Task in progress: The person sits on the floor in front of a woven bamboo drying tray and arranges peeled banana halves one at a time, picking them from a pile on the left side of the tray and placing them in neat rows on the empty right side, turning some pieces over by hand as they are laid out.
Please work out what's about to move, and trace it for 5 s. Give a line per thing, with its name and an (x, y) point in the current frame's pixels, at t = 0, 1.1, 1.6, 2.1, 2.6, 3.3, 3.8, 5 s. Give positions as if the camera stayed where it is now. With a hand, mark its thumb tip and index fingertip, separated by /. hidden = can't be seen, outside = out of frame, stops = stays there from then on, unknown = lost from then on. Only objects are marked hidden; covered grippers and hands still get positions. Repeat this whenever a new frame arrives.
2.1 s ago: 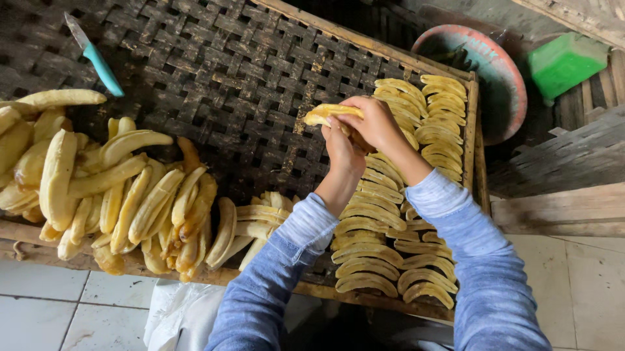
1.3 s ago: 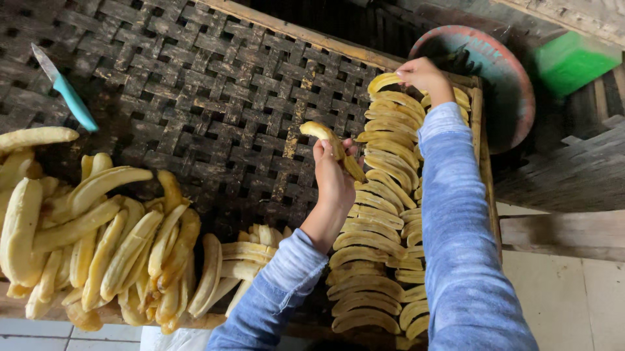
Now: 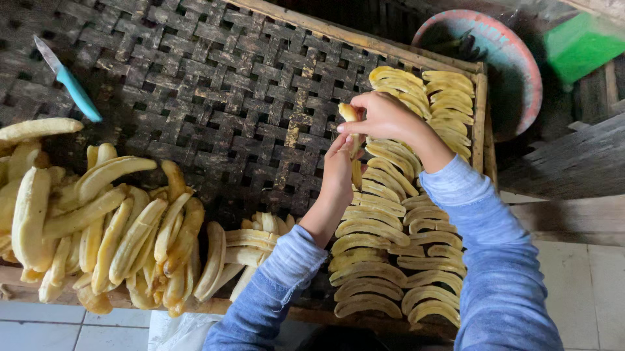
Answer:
curved yellow banana slice: (354, 125) (412, 65) (391, 65) stops
golden banana slice: (355, 154) (366, 61) (385, 67) (391, 61) stops
long cracked banana slice: (251, 237) (251, 237) (251, 237) (251, 237) (251, 237) (251, 237) (260, 241) (291, 170)
left hand: (350, 137)/(355, 129) (364, 47)/(364, 34) (362, 62)/(377, 50) (340, 91)/(350, 69) (259, 213)/(259, 187) (214, 218)/(220, 191) (225, 211)/(226, 192) (279, 136)/(274, 126)
right hand: (344, 130)/(360, 123) (402, 50)/(405, 44) (421, 62)/(415, 51) (423, 88)/(418, 82) (307, 203)/(300, 195) (264, 205)/(267, 193) (245, 212)/(262, 196) (292, 146)/(291, 141)

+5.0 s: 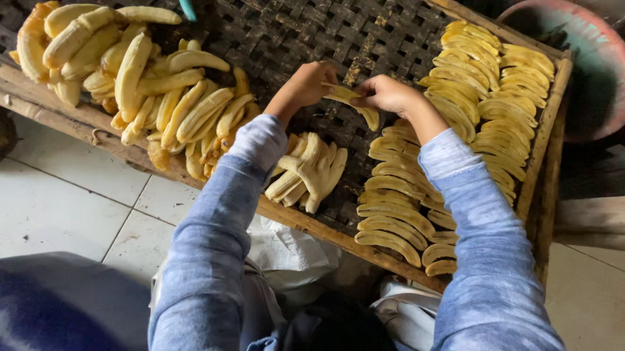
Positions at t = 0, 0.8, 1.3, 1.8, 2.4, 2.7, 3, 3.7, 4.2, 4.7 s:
long pale banana slice: (304, 171) (304, 171) (295, 168) (307, 159) (329, 96) (337, 88) (348, 111) (332, 113) stops
pale curved banana slice: hidden hidden hidden hidden (299, 168) (299, 168) (299, 168) (299, 168) (292, 161) (373, 85)
left hand: (341, 89)/(339, 79) (298, 115)/(307, 102) (267, 174)/(276, 153) (291, 157)/(296, 149) (332, 100)/(329, 84) (342, 85)/(342, 87) (341, 100)/(343, 108) (297, 119)/(292, 113) (284, 109)/(287, 106) (312, 140)/(303, 126)
right hand: (350, 105)/(350, 102) (365, 101)/(363, 92) (310, 187)/(308, 158) (319, 170)/(312, 144) (321, 78)/(323, 41) (348, 113)/(344, 104) (353, 120)/(353, 111) (304, 182)/(292, 176) (297, 162)/(292, 156) (367, 72)/(363, 81)

